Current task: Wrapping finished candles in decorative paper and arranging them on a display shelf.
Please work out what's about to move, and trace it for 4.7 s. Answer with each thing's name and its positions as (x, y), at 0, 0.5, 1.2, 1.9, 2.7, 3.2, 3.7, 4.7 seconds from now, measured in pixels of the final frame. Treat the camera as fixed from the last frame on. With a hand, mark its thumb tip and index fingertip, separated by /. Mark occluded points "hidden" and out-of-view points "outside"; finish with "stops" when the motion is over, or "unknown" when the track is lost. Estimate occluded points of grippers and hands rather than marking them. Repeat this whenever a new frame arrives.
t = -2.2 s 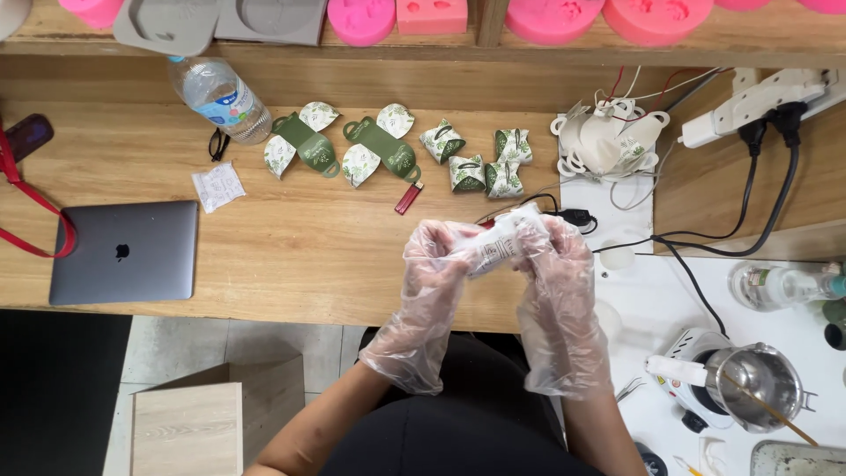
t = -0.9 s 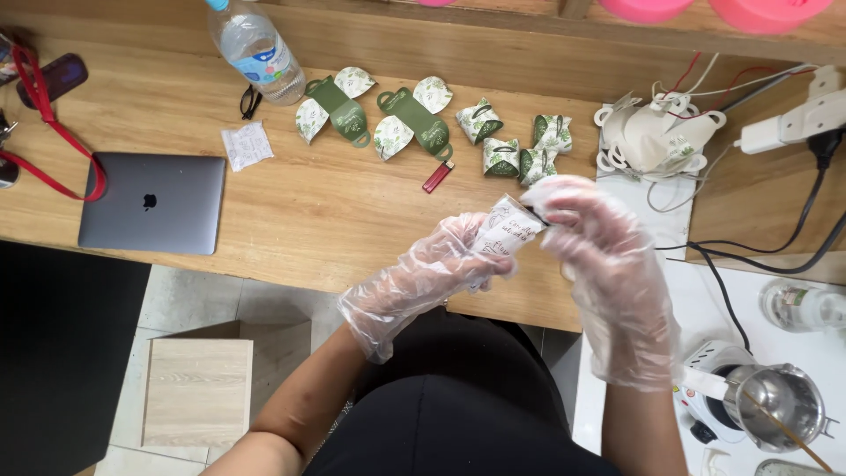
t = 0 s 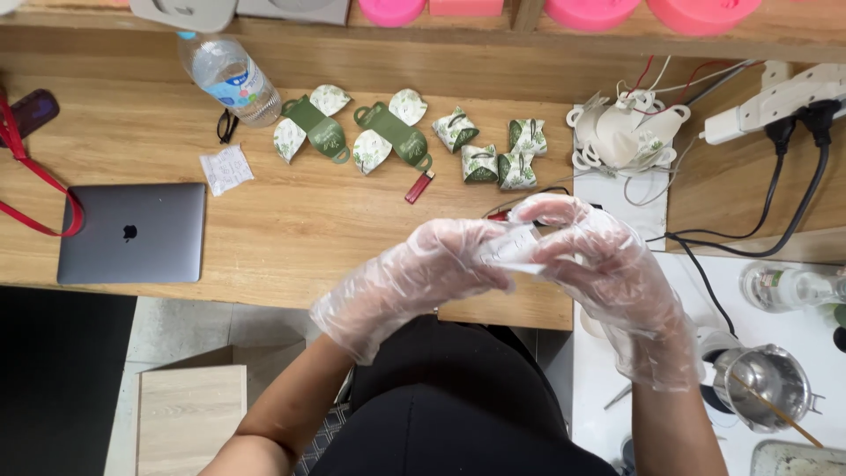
white printed paper candle packet: (513, 249) (519, 252) (517, 248) (508, 214) (517, 213) (542, 232) (548, 242) (524, 283)
left hand: (506, 290)/(521, 255) (502, 265)/(513, 221) (522, 300)/(554, 234) (495, 217)/(507, 204) (523, 236)/(531, 231) (518, 228)/(522, 252) (518, 229)/(536, 223) (522, 262)/(508, 271)
right hand: (536, 277)/(534, 260) (538, 259)/(533, 244) (515, 267)/(504, 253) (568, 204)/(559, 170) (537, 231)/(529, 238) (571, 239)/(561, 237) (570, 247)/(554, 237) (524, 296)/(507, 266)

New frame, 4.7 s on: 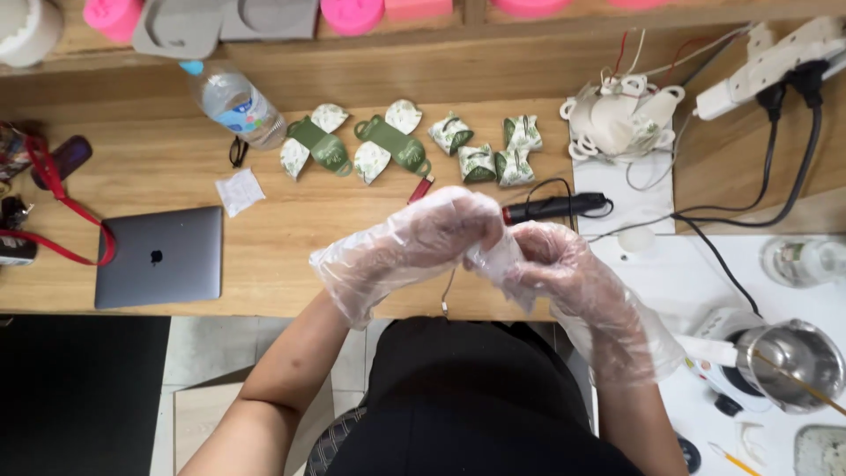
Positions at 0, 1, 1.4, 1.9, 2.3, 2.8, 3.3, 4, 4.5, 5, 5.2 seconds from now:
white printed paper candle packet: (504, 262) (533, 288) (495, 223) (422, 278) (408, 380) (508, 399) (509, 331) (430, 285) (388, 283) (382, 272) (373, 276)
green and white leaf-print gift box: (315, 140) (315, 140) (315, 140) (315, 140) (315, 140) (315, 140) (307, 136) (326, 183) (396, 265) stops
left hand: (497, 240)/(485, 250) (530, 285)/(536, 256) (486, 243)/(508, 238) (414, 266)/(441, 244) (387, 357)/(414, 344) (348, 344)/(369, 308) (295, 215)/(297, 203) (274, 203)/(275, 195) (355, 289)/(369, 280) (333, 279)/(318, 263) (360, 278)/(346, 256)
right hand: (506, 275)/(490, 249) (541, 285)/(532, 276) (502, 219)/(490, 202) (426, 273)/(421, 250) (392, 399)/(401, 365) (502, 408)/(507, 380) (505, 339)/(508, 321) (441, 293)/(435, 276) (385, 286)/(388, 278) (375, 272)/(380, 266) (376, 273)/(388, 263)

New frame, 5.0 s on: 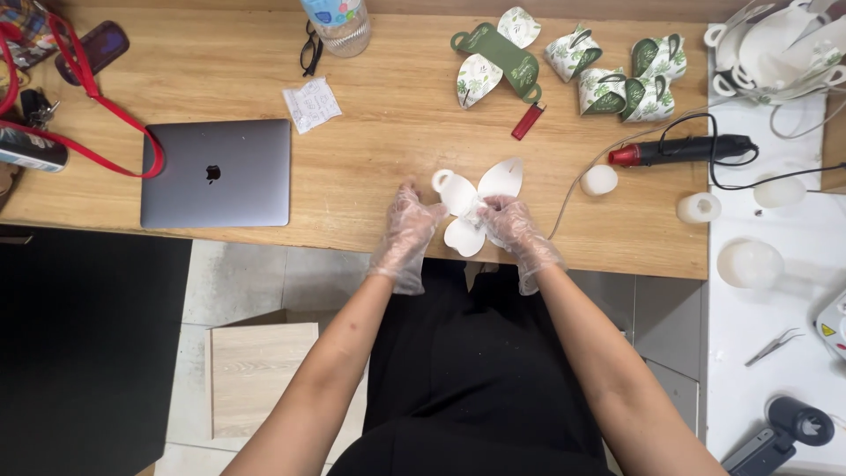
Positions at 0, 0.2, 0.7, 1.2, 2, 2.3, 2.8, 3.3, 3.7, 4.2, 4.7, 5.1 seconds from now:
green and white leaf-print gift box: (476, 208) (477, 213) (490, 212) (494, 214) (495, 215) (491, 214) (490, 214) (483, 215) (485, 218) (486, 218) (476, 218) (478, 214)
left hand: (446, 209)/(426, 191) (473, 212)/(454, 186) (484, 212)/(461, 194) (482, 224)/(494, 203) (489, 218)/(495, 206) (486, 214)/(490, 208) (486, 218)/(488, 216) (485, 213)/(486, 208) (478, 216)/(485, 212) (477, 216)/(478, 211) (469, 203)/(464, 209) (464, 204)/(462, 196)
right hand: (478, 210)/(479, 205) (480, 211)/(490, 201) (552, 230)/(554, 220) (498, 225)/(500, 213) (527, 212)/(533, 188) (508, 221)/(507, 195) (504, 219)/(507, 193) (496, 228)/(501, 197) (500, 222)/(495, 211) (497, 218)/(496, 214) (488, 218)/(491, 217) (496, 213)/(497, 212)

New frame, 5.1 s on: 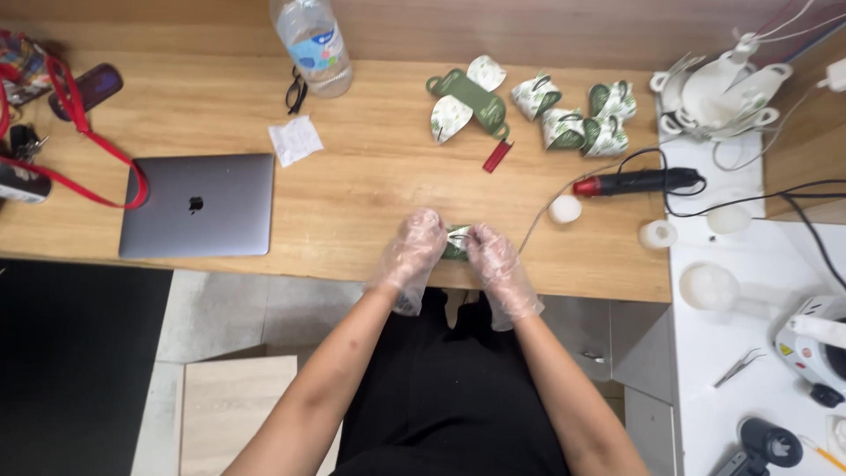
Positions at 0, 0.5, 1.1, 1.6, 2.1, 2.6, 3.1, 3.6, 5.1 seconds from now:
green and white leaf-print gift box: (456, 242) (449, 240) (457, 242) (459, 244) (455, 238) (463, 241) (462, 242) (430, 190) (651, 285)
left hand: (440, 231)/(439, 224) (415, 237)/(410, 235) (449, 242)/(451, 229) (452, 241)/(453, 227) (448, 243)/(448, 236) (457, 242)/(453, 239) (453, 240)/(452, 234) (414, 184)/(412, 180) (657, 252)/(656, 243)
right hand: (469, 238)/(471, 238) (466, 242)/(467, 239) (465, 239)/(467, 236) (468, 239)/(466, 237) (463, 239)/(459, 233) (469, 234)/(471, 239) (469, 241)/(464, 233) (539, 289)/(548, 274) outside

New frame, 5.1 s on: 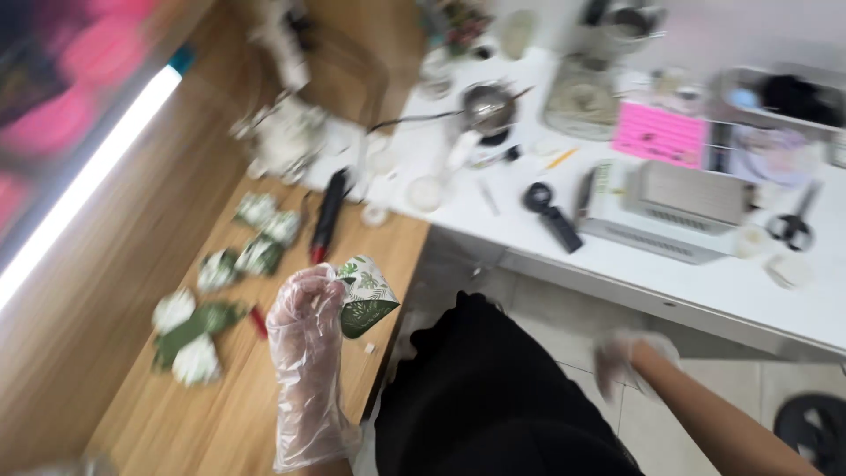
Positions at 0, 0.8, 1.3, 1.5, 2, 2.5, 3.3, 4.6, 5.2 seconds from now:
green and white leaf-print gift box: (364, 297) outside outside outside outside outside outside outside outside
left hand: (338, 287)/(332, 285) outside outside outside outside outside outside outside outside
right hand: (583, 325)/(580, 318) (652, 426)/(648, 426) outside outside outside outside outside outside outside

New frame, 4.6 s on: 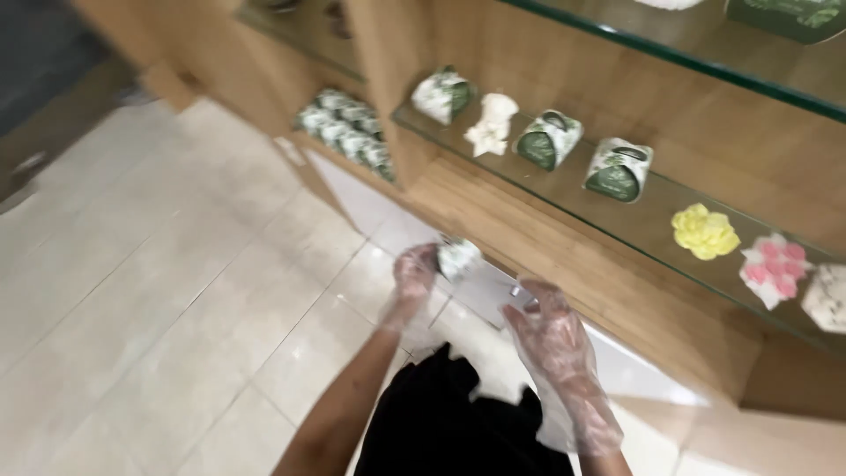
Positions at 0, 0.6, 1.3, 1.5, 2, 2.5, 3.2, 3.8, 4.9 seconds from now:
green and white leaf-print gift box: (457, 258) (447, 167) hidden hidden hidden hidden hidden hidden hidden
left hand: (433, 248)/(436, 243) (436, 171)/(430, 174) (511, 325)/(508, 314) outside outside outside unknown
right hand: (507, 310)/(525, 282) (543, 367)/(561, 359) outside outside outside outside unknown

